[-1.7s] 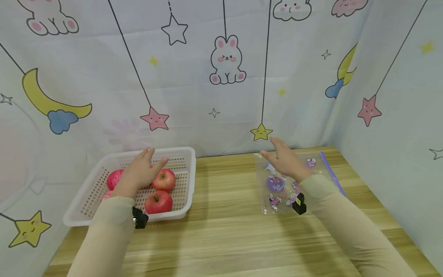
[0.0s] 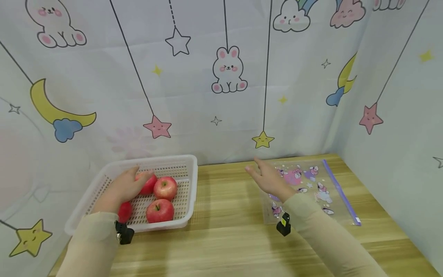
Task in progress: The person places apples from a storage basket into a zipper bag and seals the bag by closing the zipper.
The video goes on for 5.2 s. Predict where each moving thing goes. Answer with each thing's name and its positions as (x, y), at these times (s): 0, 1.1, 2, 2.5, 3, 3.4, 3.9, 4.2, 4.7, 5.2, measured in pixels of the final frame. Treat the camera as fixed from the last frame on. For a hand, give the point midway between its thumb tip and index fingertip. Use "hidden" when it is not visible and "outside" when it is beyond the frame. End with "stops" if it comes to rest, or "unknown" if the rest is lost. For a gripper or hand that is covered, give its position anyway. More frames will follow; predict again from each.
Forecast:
left hand: (144, 168) (136, 176) (130, 181) (126, 182) (122, 183) (118, 185) (113, 187) (109, 189) (97, 193) (89, 198)
right hand: (246, 161) (235, 173) (225, 179) (218, 182) (213, 184) (209, 187) (204, 190) (201, 190) (196, 191) (191, 193)

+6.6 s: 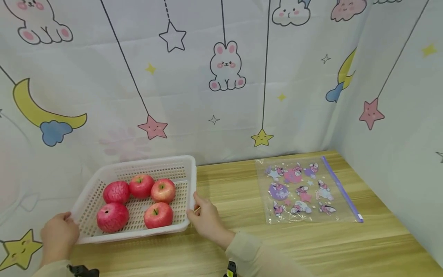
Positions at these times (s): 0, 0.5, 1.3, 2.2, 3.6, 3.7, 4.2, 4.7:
white plastic basket of apples: (136, 199) (135, 199) (142, 199) (148, 198) (154, 198) (154, 198) (157, 198) (160, 198)
left hand: (67, 216) (66, 216) (73, 215) (81, 214) (88, 214) (89, 213) (92, 212) (96, 212)
right hand: (188, 199) (189, 200) (195, 200) (201, 199) (208, 200) (209, 199) (211, 199) (214, 200)

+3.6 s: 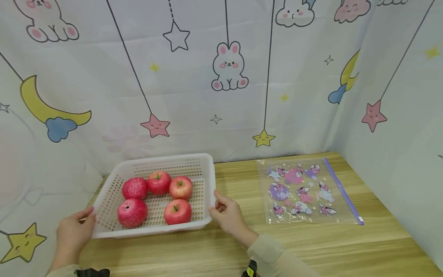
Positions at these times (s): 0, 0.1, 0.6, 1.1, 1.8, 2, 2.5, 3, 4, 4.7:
white plastic basket of apples: (155, 195) (155, 195) (158, 195) (161, 195) (164, 195) (164, 194) (166, 195) (168, 194) (174, 194) (177, 193)
left hand: (91, 209) (91, 209) (94, 208) (98, 208) (100, 208) (100, 208) (102, 209) (104, 208) (110, 207) (113, 207)
right hand: (208, 198) (209, 198) (212, 198) (215, 199) (217, 198) (218, 198) (220, 198) (223, 197) (229, 196) (232, 195)

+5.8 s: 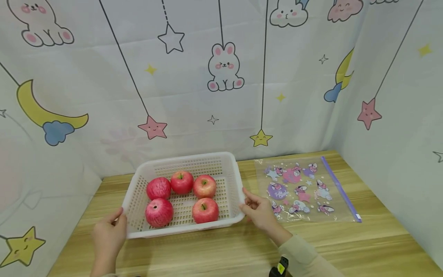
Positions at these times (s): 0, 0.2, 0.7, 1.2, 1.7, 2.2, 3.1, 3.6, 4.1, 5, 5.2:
white plastic basket of apples: (183, 195) (184, 194) (187, 195) (189, 194) (192, 195) stops
left hand: (121, 210) (123, 210) (125, 209) (127, 209) (130, 209) stops
right hand: (237, 196) (239, 196) (241, 196) (243, 195) (246, 195) (249, 195) (272, 183) (285, 185) (289, 188) (293, 191) (293, 192)

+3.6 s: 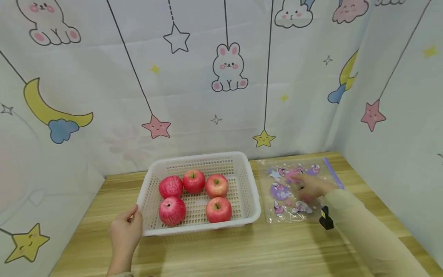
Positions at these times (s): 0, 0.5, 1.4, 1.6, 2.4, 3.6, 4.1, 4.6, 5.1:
clear printed bag with purple zipper: (305, 190) (306, 190) (307, 195) (307, 196) (308, 197) (309, 198) (311, 197) (314, 198) (316, 194)
right hand: (288, 186) (292, 189) (295, 192) (296, 193) (297, 197) (298, 196) (297, 202) (289, 195) (291, 193)

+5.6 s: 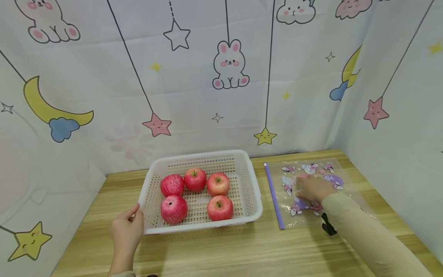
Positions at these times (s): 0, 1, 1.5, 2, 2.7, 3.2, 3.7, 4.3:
clear printed bag with purple zipper: (318, 191) (317, 191) (318, 191) (318, 191) (316, 188) (313, 187) (310, 186) (306, 186)
right hand: (291, 188) (270, 193) (270, 195) (271, 194) (272, 185) (273, 180) (273, 177) (272, 173)

